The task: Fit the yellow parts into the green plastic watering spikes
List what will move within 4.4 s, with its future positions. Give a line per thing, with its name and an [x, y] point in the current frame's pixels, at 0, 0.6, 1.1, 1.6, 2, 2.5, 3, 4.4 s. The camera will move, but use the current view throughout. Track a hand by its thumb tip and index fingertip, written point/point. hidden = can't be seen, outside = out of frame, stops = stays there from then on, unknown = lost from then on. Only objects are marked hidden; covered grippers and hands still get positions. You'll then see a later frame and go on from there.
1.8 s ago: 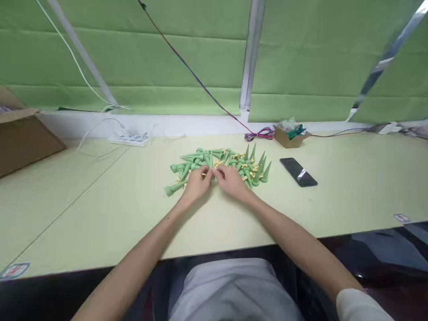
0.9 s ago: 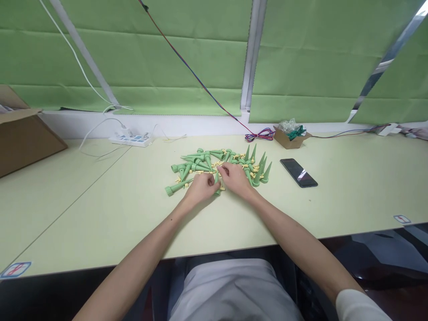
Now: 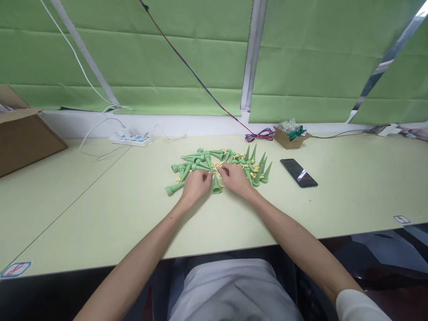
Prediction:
small yellow valve part: hidden hidden hidden hidden [212, 171] [214, 169] [214, 168] [220, 165]
left hand: [212, 173]/[208, 185] [205, 184]/[213, 180] [206, 182]/[210, 183] [210, 176]/[209, 178] [217, 170]/[211, 173] [217, 165]/[213, 171] [218, 165]/[213, 175] [214, 183]/[221, 185]
right hand: [218, 167]/[221, 178] [229, 170]/[224, 165] [227, 170]/[224, 167] [226, 170]/[223, 166] [222, 169]/[219, 167] [214, 171]/[212, 177] [215, 168]/[217, 176] [221, 166]/[219, 168]

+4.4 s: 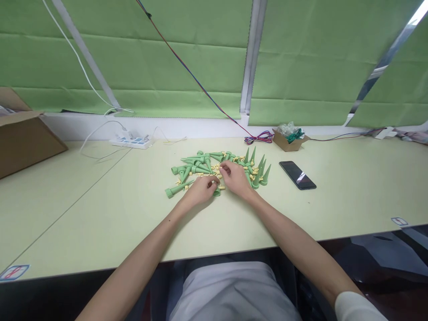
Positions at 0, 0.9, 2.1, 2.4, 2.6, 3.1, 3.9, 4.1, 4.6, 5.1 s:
green plastic watering spike: [215, 188] [213, 184] [206, 173] [206, 173] [207, 174] [208, 174] stops
left hand: [214, 185]/[221, 187] [219, 188]/[216, 185] [213, 171]/[213, 167] [214, 172]/[215, 167] [214, 172]/[216, 167] [215, 174]/[215, 165] stops

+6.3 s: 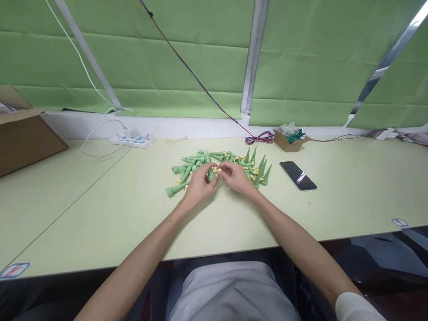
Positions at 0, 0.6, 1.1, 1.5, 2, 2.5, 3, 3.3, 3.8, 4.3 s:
green plastic watering spike: [211, 175] [212, 176] [212, 176] [211, 176] [212, 176] [212, 176] [211, 176] [210, 170] [208, 165] [208, 165]
left hand: [217, 176]/[218, 167] [219, 177]/[219, 167] [219, 176]/[219, 167] [219, 176]/[218, 167] [220, 176]/[220, 168] [219, 176]/[220, 168] [217, 176]/[218, 167] [218, 173]/[213, 157] [220, 169]/[215, 172] [221, 169]/[216, 174]
right hand: [218, 171]/[216, 172] [218, 167]/[221, 176] [218, 165]/[220, 173] [218, 170]/[218, 174] [219, 166]/[226, 178] [218, 171]/[219, 174] [217, 168]/[220, 174] [219, 170]/[219, 174] [216, 169]/[221, 177] [216, 167]/[223, 179]

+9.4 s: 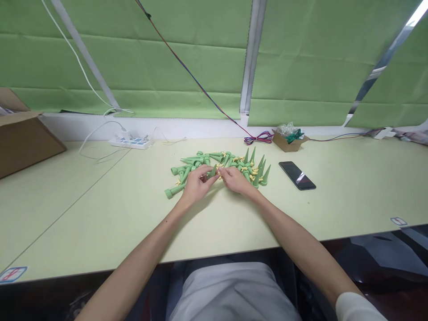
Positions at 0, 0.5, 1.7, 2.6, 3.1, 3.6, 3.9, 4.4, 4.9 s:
green plastic watering spike: [211, 173] [207, 170] [206, 175] [241, 183] [243, 183] stops
left hand: [220, 175]/[217, 176] [214, 174]/[210, 178] [211, 180]/[215, 170] [220, 188]/[222, 192] [220, 188]/[222, 193] [220, 189]/[222, 193] [220, 189]/[223, 194] [223, 186]/[226, 189] [231, 173]/[234, 170]
right hand: [217, 166]/[226, 179] [218, 163]/[220, 172] [212, 178]/[214, 184] [244, 171]/[241, 171] [242, 176]/[240, 177] [233, 163]/[231, 161] [235, 163]/[234, 162] [235, 160]/[234, 159] [238, 158]/[237, 156]

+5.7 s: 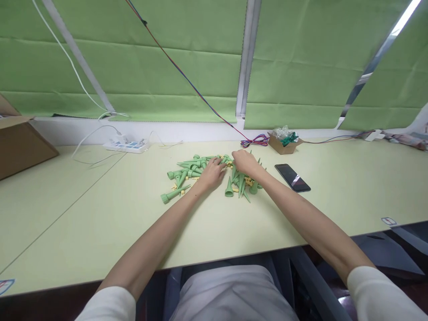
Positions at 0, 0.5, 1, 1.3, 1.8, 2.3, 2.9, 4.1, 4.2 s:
green plastic watering spike: [172, 194] [172, 194] [172, 194] [172, 194] [172, 194] [172, 194] hidden [198, 186] [200, 187]
green plastic watering spike: hidden hidden [225, 173] [224, 175] [218, 175] [211, 175] [215, 172] stops
left hand: [224, 171]/[228, 168] [231, 168]/[235, 164] [225, 174]/[226, 171] [222, 178]/[223, 172] [211, 182]/[216, 184] [206, 177]/[209, 179] [189, 188]/[188, 189] [201, 169]/[201, 171] [204, 171]/[203, 172]
right hand: [236, 160]/[235, 159] [236, 161]/[235, 160] [235, 162]/[235, 161] [234, 164]/[234, 163] [216, 180]/[213, 179] [217, 178]/[216, 177] [214, 181]/[213, 182] [213, 188]/[208, 188] [214, 188]/[208, 187]

